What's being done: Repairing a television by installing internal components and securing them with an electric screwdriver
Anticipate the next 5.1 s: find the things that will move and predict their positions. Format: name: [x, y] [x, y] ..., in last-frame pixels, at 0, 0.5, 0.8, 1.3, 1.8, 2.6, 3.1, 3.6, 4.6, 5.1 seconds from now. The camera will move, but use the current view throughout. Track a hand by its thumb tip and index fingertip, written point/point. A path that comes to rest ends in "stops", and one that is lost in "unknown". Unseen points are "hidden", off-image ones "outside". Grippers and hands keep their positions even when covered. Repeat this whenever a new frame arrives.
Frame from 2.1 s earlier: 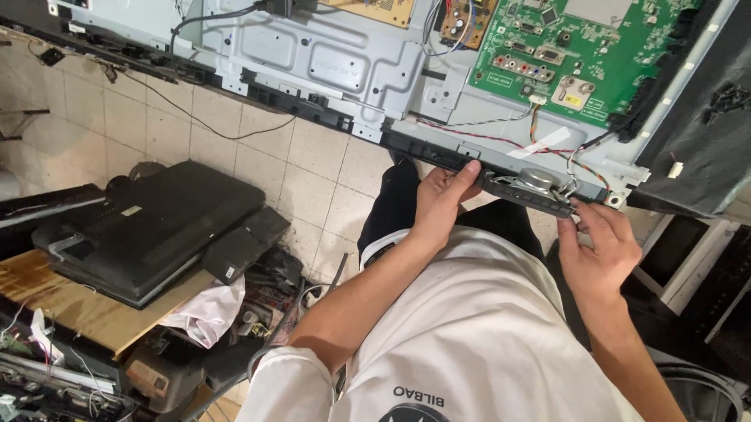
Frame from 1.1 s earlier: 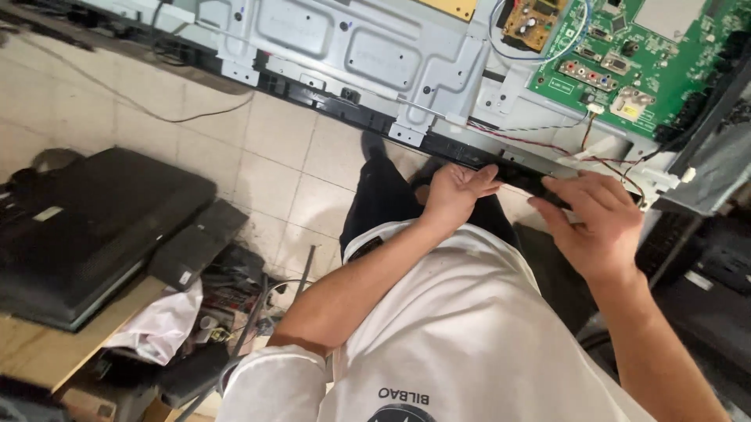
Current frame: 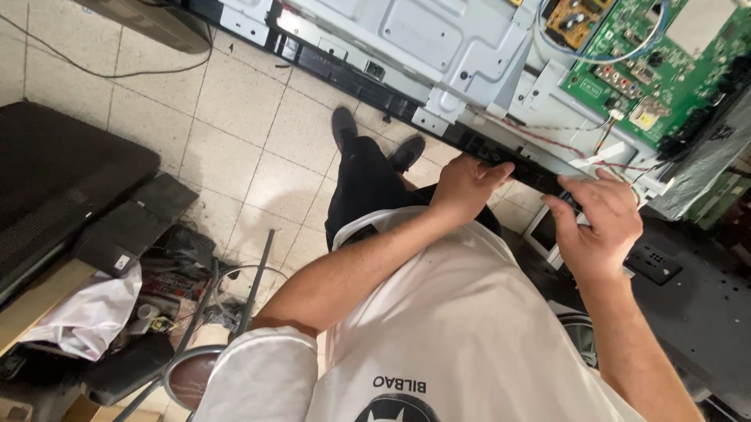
black plastic speaker assembly: [540, 179] [545, 179] [551, 180] [557, 180] [548, 162] [604, 216] stops
left hand: [514, 166]/[470, 192] [518, 170]/[467, 174] [522, 167]/[495, 189] [516, 164]/[478, 190] [515, 161]/[511, 188] [488, 176]/[481, 172] outside [638, 47]/[629, 30] outside outside
right hand: [546, 193]/[560, 184] [540, 189]/[561, 173] [545, 190]/[561, 177] [544, 193]/[562, 174] [536, 190]/[557, 170] [552, 213]/[610, 175] [702, 265]/[728, 245] [705, 175]/[739, 163] unknown

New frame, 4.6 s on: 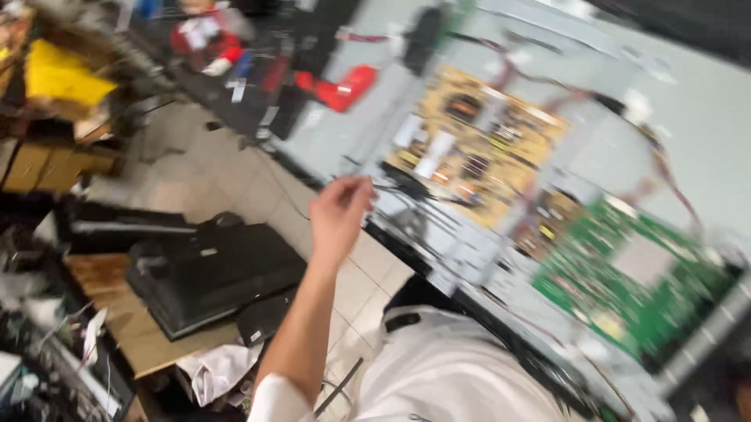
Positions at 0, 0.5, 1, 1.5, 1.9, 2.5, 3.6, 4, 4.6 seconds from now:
red electric screwdriver: [346, 89] [353, 87] [404, 184] [519, 401] outside outside outside outside outside
left hand: [364, 185]/[363, 179] [353, 114]/[350, 90] unknown

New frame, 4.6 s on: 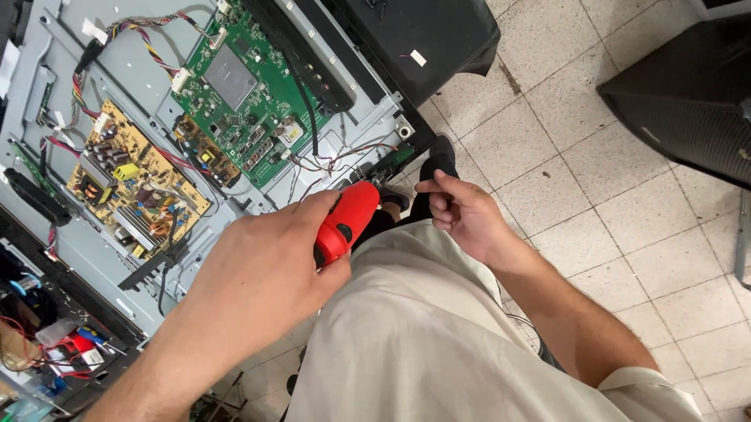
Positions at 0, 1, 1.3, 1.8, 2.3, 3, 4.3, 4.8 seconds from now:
red electric screwdriver: [347, 220] [358, 209] [362, 206] [362, 202] [359, 197] [274, 339] [245, 346] [270, 302]
left hand: [337, 256]/[326, 225] [352, 237]/[331, 222] [354, 236]/[335, 220] [355, 231]/[335, 214] [369, 218]/[341, 197] [274, 375]/[278, 317] [240, 372]/[250, 334] [276, 332]/[266, 285]
right hand: [438, 172]/[419, 189] [444, 189]/[434, 166] [430, 183]/[411, 172] [421, 186]/[404, 173] [421, 186]/[405, 170] [407, 226]/[392, 212] [341, 274]/[326, 272] [329, 223]/[317, 221]

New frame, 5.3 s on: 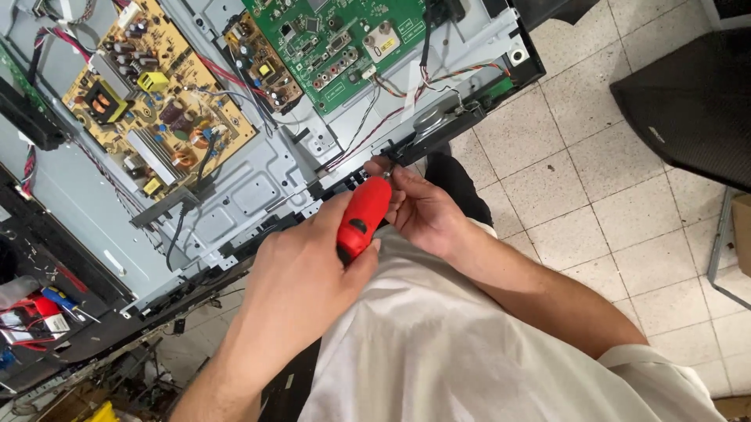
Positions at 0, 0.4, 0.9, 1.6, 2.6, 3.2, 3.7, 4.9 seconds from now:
red electric screwdriver: [364, 217] [373, 198] [372, 197] [369, 194] [289, 295] [221, 349] [210, 352] [166, 361]
left hand: [368, 248]/[353, 200] [376, 222]/[348, 197] [381, 222]/[349, 195] [382, 215]/[349, 192] [292, 319]/[287, 285] [220, 374]/[227, 339] [208, 375]/[216, 340] [172, 382]/[160, 348]
right hand: [395, 173]/[378, 165] [405, 184]/[387, 175] [410, 181]/[402, 166] [415, 182]/[400, 168] [418, 198]/[407, 183] [323, 277]/[315, 273] [304, 265]/[300, 273] [247, 284]/[253, 286]

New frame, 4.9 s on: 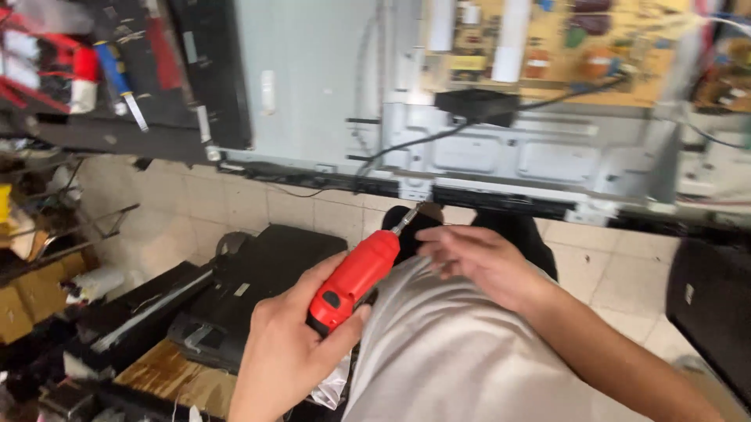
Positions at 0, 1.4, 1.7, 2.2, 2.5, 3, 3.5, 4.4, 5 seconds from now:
red electric screwdriver: [354, 280] [267, 200] [269, 198] [271, 196] [267, 198] [274, 198] [277, 195] [269, 188] [269, 185]
left hand: [360, 313]/[344, 257] [269, 224]/[258, 198] [272, 223]/[253, 204] [274, 221]/[257, 196] [271, 221]/[256, 197] [274, 224]/[266, 193] [276, 219]/[264, 199] [271, 202]/[262, 199] [274, 196]/[268, 200]
right hand: [446, 238]/[422, 233] [487, 217]/[469, 214] [489, 218]/[471, 215] [489, 219]/[470, 215] [488, 218]/[470, 214] [489, 215]/[470, 213] [489, 215]/[471, 212] [468, 220]/[459, 211] [571, 265]/[565, 255]

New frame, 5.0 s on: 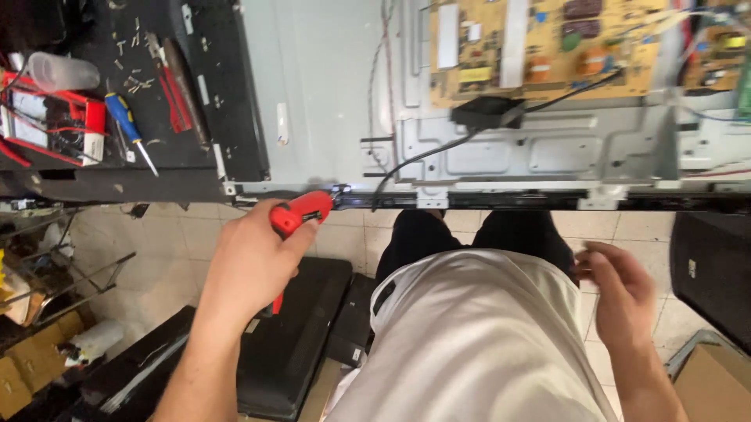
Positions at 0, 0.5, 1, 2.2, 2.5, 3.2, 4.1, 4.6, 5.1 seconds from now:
red electric screwdriver: [300, 212] hidden hidden [514, 341] [446, 337] [463, 275] [501, 224] stops
small black screws: hidden hidden outside hidden hidden hidden [654, 261] [649, 257] [661, 247]
right hand: [595, 255]/[586, 246] outside outside [578, 278]/[570, 268] [536, 292]/[530, 278] [540, 242]/[548, 200] [658, 246]/[657, 239] [650, 255]/[661, 241] [664, 242]/[663, 227]

